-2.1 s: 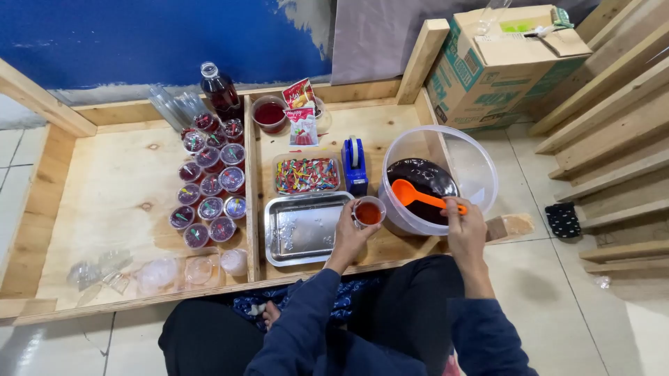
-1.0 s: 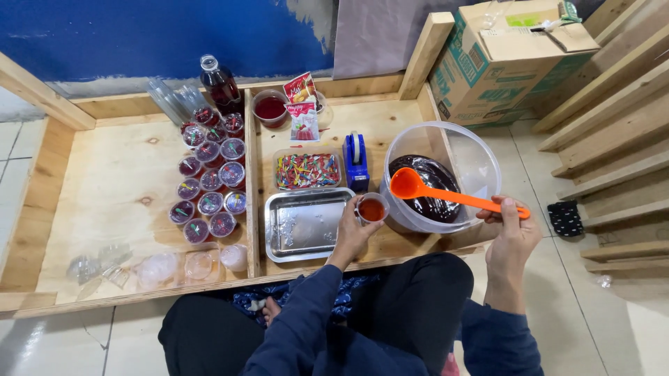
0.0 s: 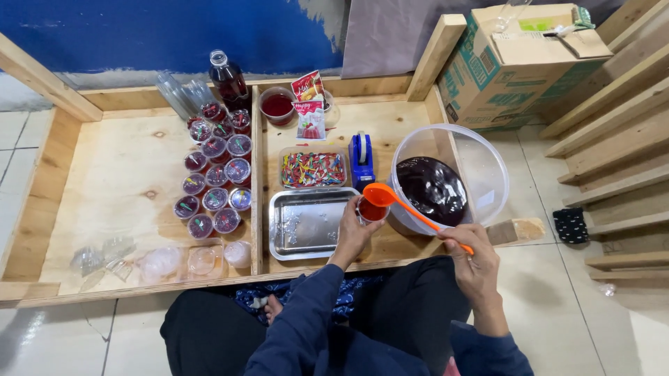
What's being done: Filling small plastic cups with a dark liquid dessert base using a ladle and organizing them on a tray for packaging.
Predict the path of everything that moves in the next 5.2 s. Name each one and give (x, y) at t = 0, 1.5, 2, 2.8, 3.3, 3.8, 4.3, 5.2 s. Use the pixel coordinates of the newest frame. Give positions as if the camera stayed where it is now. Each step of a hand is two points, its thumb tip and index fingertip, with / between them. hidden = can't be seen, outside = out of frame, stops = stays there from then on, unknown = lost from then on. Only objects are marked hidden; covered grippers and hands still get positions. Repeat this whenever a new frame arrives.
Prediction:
orange plastic ladle: (413, 212) (457, 204) (444, 207) (396, 210) (394, 212) (456, 190) (422, 201) (391, 214)
small clear plastic cup of dark red liquid: (372, 210) (371, 211) (370, 213) (353, 211) (354, 210) (353, 212) (353, 212) (336, 216)
left hand: (385, 224)/(362, 197) (384, 226)/(361, 199) (384, 227)/(361, 198) (368, 225)/(345, 200) (365, 225)/(347, 199) (368, 225)/(346, 200) (366, 227)/(343, 202) (349, 229)/(328, 207)
right hand: (446, 238)/(439, 235) (512, 207)/(501, 203) (501, 212)/(487, 208) (429, 233)/(419, 228) (427, 244)/(423, 236) (500, 216)/(488, 208) (448, 199)/(442, 198) (430, 227)/(422, 219)

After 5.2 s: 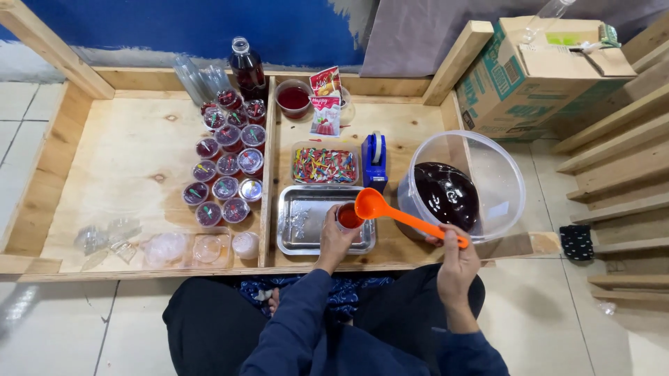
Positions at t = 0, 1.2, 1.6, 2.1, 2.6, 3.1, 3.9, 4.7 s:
orange plastic ladle: (406, 218) (358, 219) (360, 216) (358, 227) stops
small clear plastic cup of dark red liquid: (349, 216) (332, 225) (334, 224) (332, 227) (330, 229) (322, 230) stops
left hand: (361, 229)/(342, 206) (339, 235)/(323, 217) (341, 236)/(325, 217) (338, 235)/(323, 216) (330, 239)/(318, 218) (310, 238)/(308, 218) (193, 263)/(195, 257) (176, 260)/(175, 254)
right hand: (450, 235)/(441, 225) (363, 251)/(358, 240) (360, 247)/(357, 231) (344, 237)/(343, 213) (343, 240)/(343, 214) (323, 232)/(319, 218) (209, 261)/(206, 256) (206, 254)/(205, 253)

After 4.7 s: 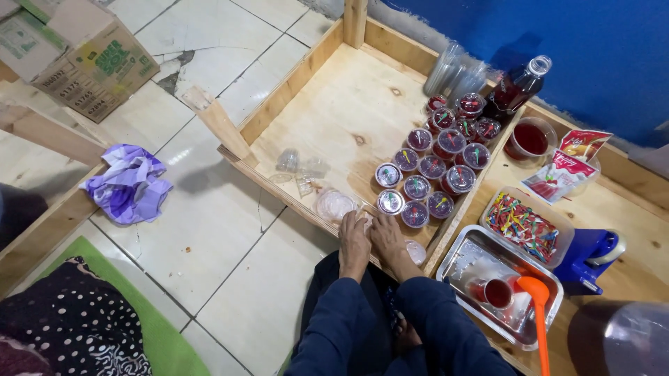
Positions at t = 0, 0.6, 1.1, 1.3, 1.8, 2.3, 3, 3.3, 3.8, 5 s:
clear round plastic cup lid: hidden hidden (455, 254) (509, 270) (524, 298) (515, 296) (508, 294) (506, 290) (502, 289) (501, 291)
left hand: (366, 228)/(367, 222) (357, 227)/(365, 216) (369, 237)/(379, 228) (384, 241)/(394, 232) (488, 297)/(502, 282) (481, 310)/(501, 291) (500, 309)/(506, 279) (502, 306)/(503, 273) (494, 289)/(493, 280) (495, 295)/(508, 278)
right hand: (376, 232)/(374, 231) (377, 229)/(380, 229) (464, 256)/(460, 249) (520, 287)/(518, 280) (521, 309)/(524, 312) (514, 309)/(516, 312) (509, 300)/(520, 289) (502, 302)/(517, 286) (499, 304)/(516, 285) (495, 307)/(513, 286)

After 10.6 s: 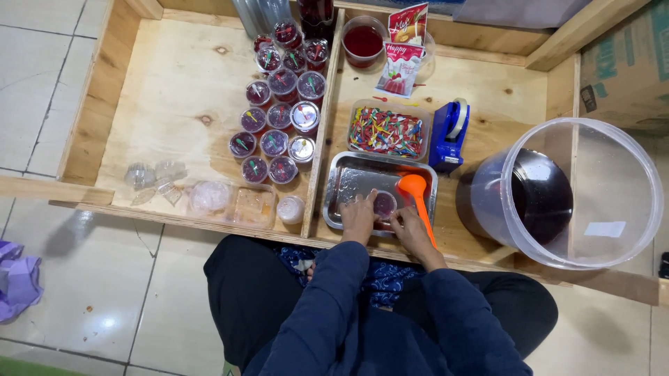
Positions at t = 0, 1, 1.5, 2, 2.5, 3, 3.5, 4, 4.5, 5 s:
left hand: (376, 215)/(373, 191) (379, 218)/(374, 192) (378, 217)/(374, 191) (377, 215)/(375, 191) (377, 215)/(373, 191) (377, 224)/(377, 206) (371, 220)/(373, 205) (369, 226)/(373, 205) (371, 229)/(377, 217) (372, 216)/(375, 213)
right hand: (391, 220)/(393, 220) (395, 228)/(393, 218) (396, 230)/(383, 210) (388, 217)/(379, 196) (390, 224)/(383, 204) (385, 219)/(381, 201) (395, 231)/(383, 208) (396, 234)/(383, 212) stops

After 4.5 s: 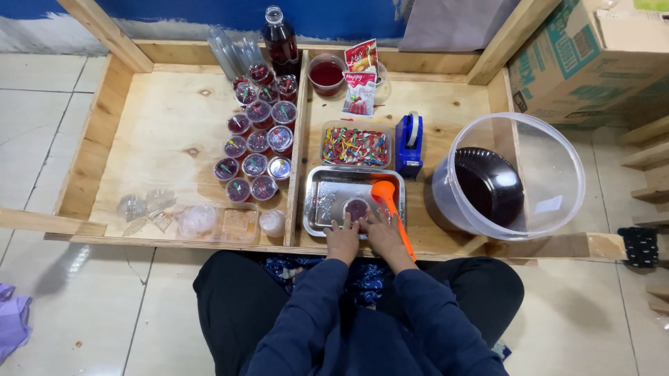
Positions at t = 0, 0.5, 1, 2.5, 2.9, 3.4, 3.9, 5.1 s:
left hand: (351, 234)/(356, 223) (350, 222)/(354, 220) (347, 216)/(349, 204) (345, 216)/(346, 201) (346, 217)/(343, 201) (342, 216)/(342, 209) (351, 222)/(342, 210) (346, 218)/(344, 198)
right hand: (374, 235)/(360, 222) (374, 234)/(363, 222) (374, 229)/(360, 221) (358, 225)/(350, 198) (355, 224)/(356, 194) (366, 215)/(367, 211) (365, 215)/(368, 212) (350, 224)/(360, 200)

